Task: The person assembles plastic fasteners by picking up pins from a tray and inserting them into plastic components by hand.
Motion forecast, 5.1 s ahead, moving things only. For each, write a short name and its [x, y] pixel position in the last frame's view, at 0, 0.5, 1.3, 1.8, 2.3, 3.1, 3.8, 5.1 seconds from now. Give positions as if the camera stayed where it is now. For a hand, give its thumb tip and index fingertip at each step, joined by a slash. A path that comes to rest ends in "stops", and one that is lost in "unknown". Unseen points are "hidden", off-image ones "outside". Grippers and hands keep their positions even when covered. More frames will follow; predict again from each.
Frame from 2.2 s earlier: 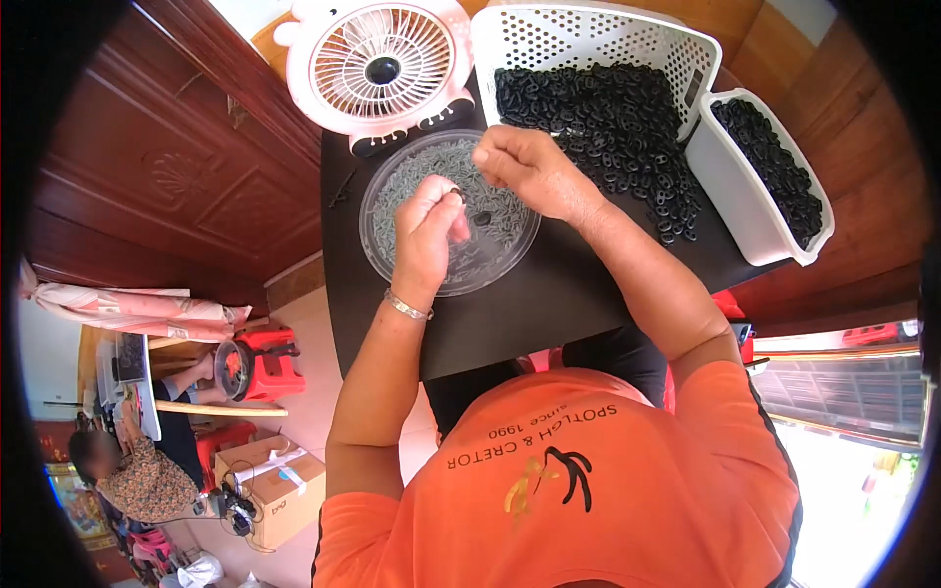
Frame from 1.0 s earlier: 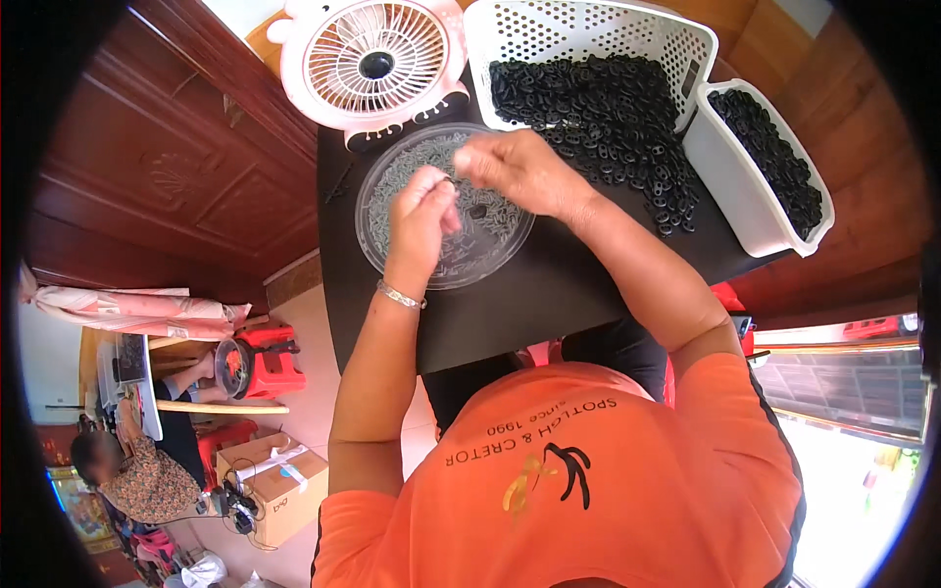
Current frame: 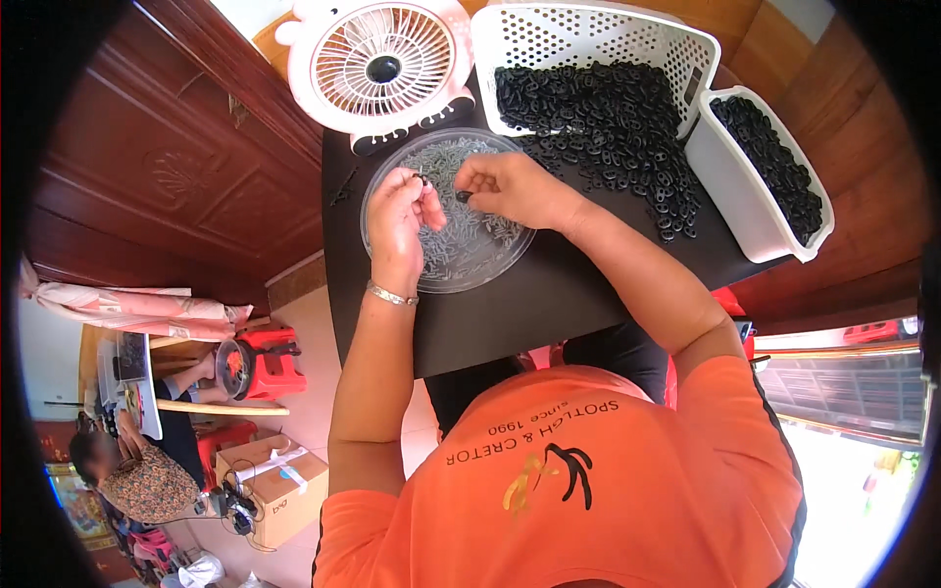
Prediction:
black plastic buckle ring: [421, 178] [423, 179] [445, 187] [441, 184] [459, 196] [445, 184] stops
black plastic oval piece: [463, 196] [457, 193] [462, 170] [455, 189] [464, 189] [462, 163] hidden [451, 182]
left hand: [414, 180]/[425, 189] [418, 179]/[427, 188] [442, 190]/[449, 200] [434, 188]/[444, 198] [451, 196]/[461, 207] [443, 187]/[452, 196] [447, 189]/[454, 199] [447, 190]/[451, 204]
right hand: [474, 209]/[468, 196] [465, 207]/[458, 188] [474, 166]/[464, 159] [468, 196]/[455, 187] [467, 188]/[459, 183] [474, 165]/[463, 155] unknown

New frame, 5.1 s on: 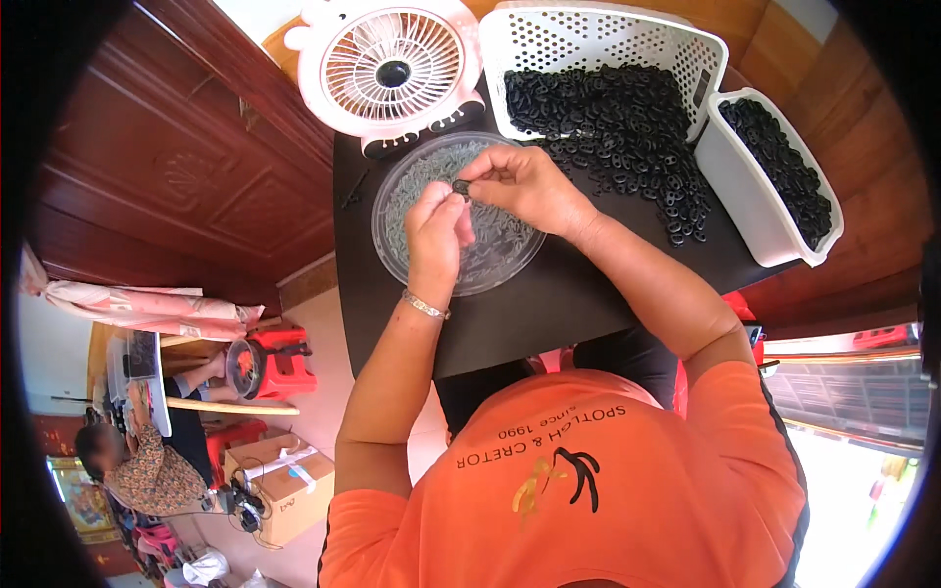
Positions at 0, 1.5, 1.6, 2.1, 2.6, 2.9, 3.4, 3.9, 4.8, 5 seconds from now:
right hand: [473, 192]/[465, 182] [471, 215]/[462, 193] [472, 214]/[465, 195] [469, 196]/[467, 175] [744, 76]/[755, 69] [560, 131]/[559, 122] [595, 141]/[595, 137] [542, 151]/[545, 143] [474, 187]/[468, 184] [474, 191]/[465, 188]

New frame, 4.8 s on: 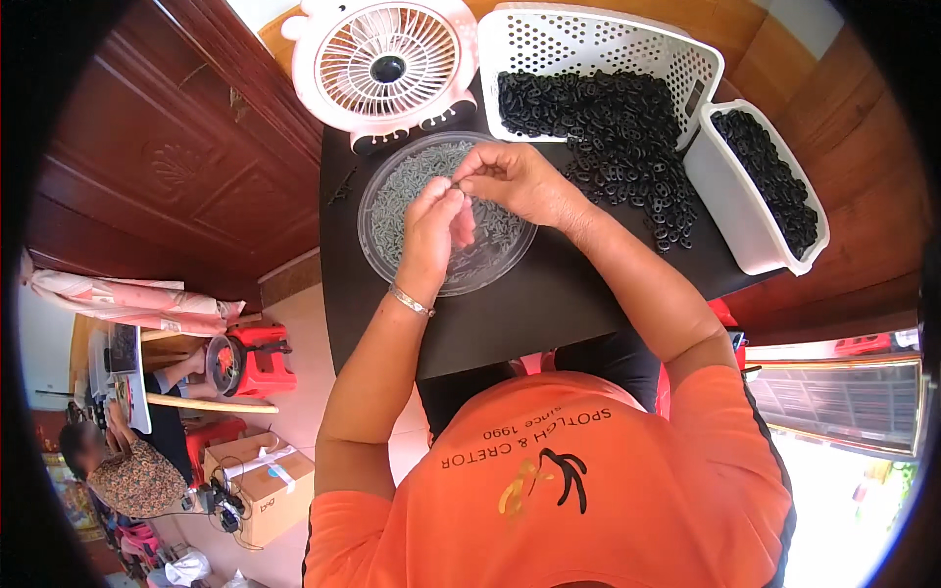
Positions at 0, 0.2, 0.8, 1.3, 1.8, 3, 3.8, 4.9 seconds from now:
black plastic buckle ring: [454, 185] [447, 187] [415, 182] [432, 183] [454, 188] [451, 193] [432, 184] [435, 187]
left hand: [455, 191]/[465, 201] [447, 191]/[457, 203] [408, 183]/[418, 192] [426, 186]/[437, 196] [452, 192]/[460, 204] [454, 197]/[459, 212] [428, 187]/[435, 202] [431, 189]/[438, 205]
right hand: [463, 187]/[457, 183] [463, 190]/[454, 187] [466, 214]/[462, 205] [470, 179]/[466, 176] [463, 171]/[470, 189] [457, 185]/[476, 196] [567, 143]/[571, 135] [560, 164]/[556, 162]

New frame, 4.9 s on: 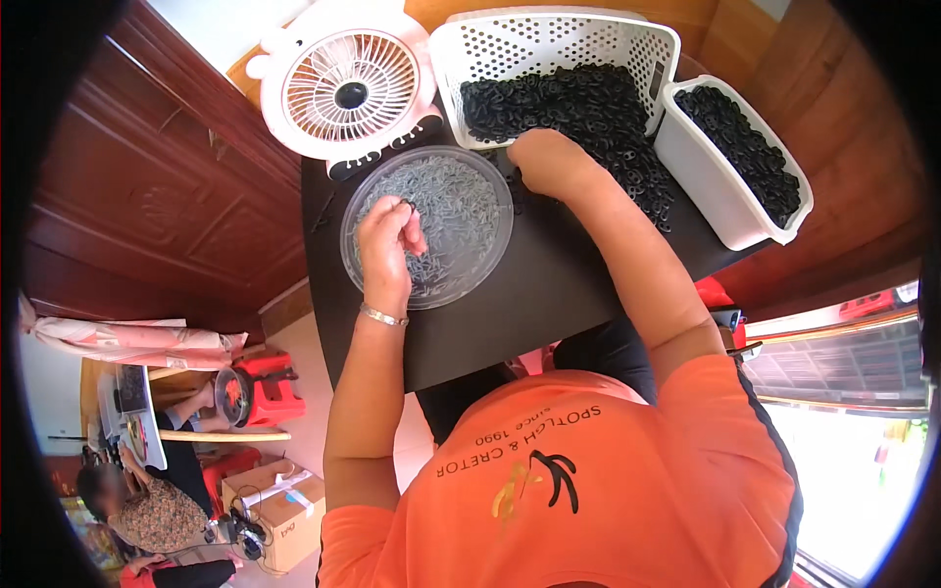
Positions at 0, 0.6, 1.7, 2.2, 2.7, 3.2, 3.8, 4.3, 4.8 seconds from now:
black plastic buckle ring: [407, 204] [422, 206] [412, 203] [421, 204] [422, 204] [424, 204] [422, 205] [424, 202] [430, 204]
black plastic oval piece: hidden [481, 154] [428, 208] [436, 183] [436, 191] [434, 190] [427, 199] stops
left hand: [404, 207]/[412, 221] [416, 209]/[427, 220] [402, 207]/[418, 216] [420, 207]/[431, 217] [423, 208]/[431, 219] [423, 207]/[434, 219] [423, 208]/[435, 220] [418, 209]/[431, 212] [420, 206]/[440, 210]
right hand: [531, 165]/[527, 164] [494, 159]/[485, 151] [437, 212]/[423, 207] [445, 186]/[435, 182] [446, 193]/[439, 183] [446, 193]/[439, 183] [439, 204]/[434, 194] [439, 221]/[429, 196] [445, 223]/[430, 198]

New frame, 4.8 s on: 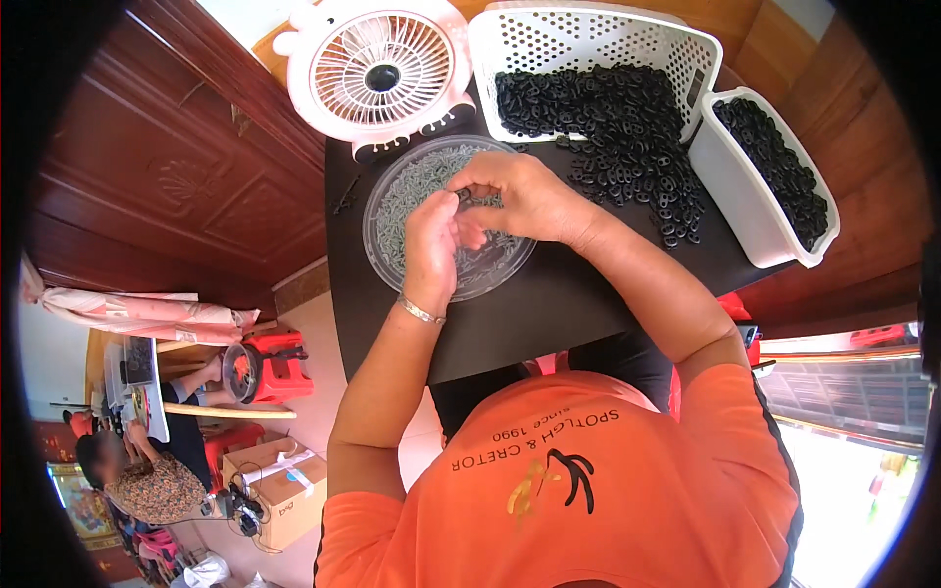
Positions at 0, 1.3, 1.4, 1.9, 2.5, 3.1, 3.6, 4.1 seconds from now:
left hand: [450, 196]/[470, 202] [441, 193]/[456, 199] [440, 193]/[455, 200] [451, 196]/[462, 213] [454, 197]/[464, 213] [434, 198]/[453, 215] [432, 206]/[453, 224] [436, 206]/[448, 228]
right hand: [474, 216]/[461, 189] [462, 215]/[445, 190] [464, 215]/[446, 190] [471, 219]/[458, 197] [472, 218]/[463, 199] [463, 220]/[446, 191] [461, 228]/[446, 193] [464, 226]/[442, 200]

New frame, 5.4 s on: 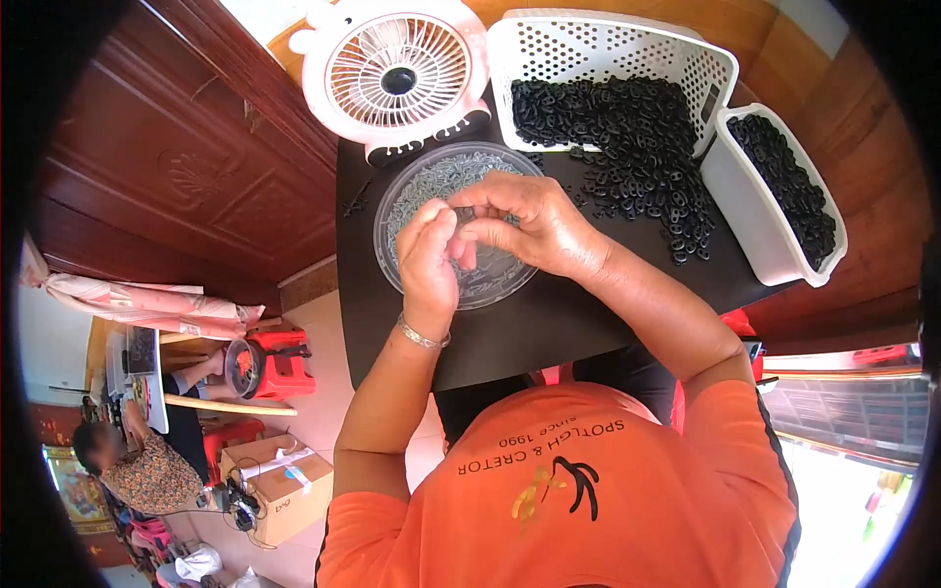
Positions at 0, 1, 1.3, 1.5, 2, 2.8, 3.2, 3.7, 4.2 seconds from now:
black plastic buckle ring: [462, 215] [467, 205] [515, 173] [714, 99] hidden hidden hidden hidden hidden
black plastic oval piece: [465, 215] [470, 203] [515, 173] [714, 99] hidden hidden hidden hidden hidden
left hand: [443, 211]/[454, 238] [452, 202]/[456, 228] [453, 209]/[460, 229] [449, 199]/[459, 218] [447, 194]/[456, 211] [455, 195]/[460, 212] [454, 193]/[460, 211] [450, 195]/[457, 208] [471, 201]/[478, 212]
right hand: [470, 233]/[458, 205] [475, 222]/[456, 204] [524, 190]/[520, 171] [722, 113]/[722, 97] [634, 136]/[629, 127] [608, 166]/[606, 163] [610, 170]/[607, 163] [569, 187]/[570, 178] [527, 187]/[525, 182]

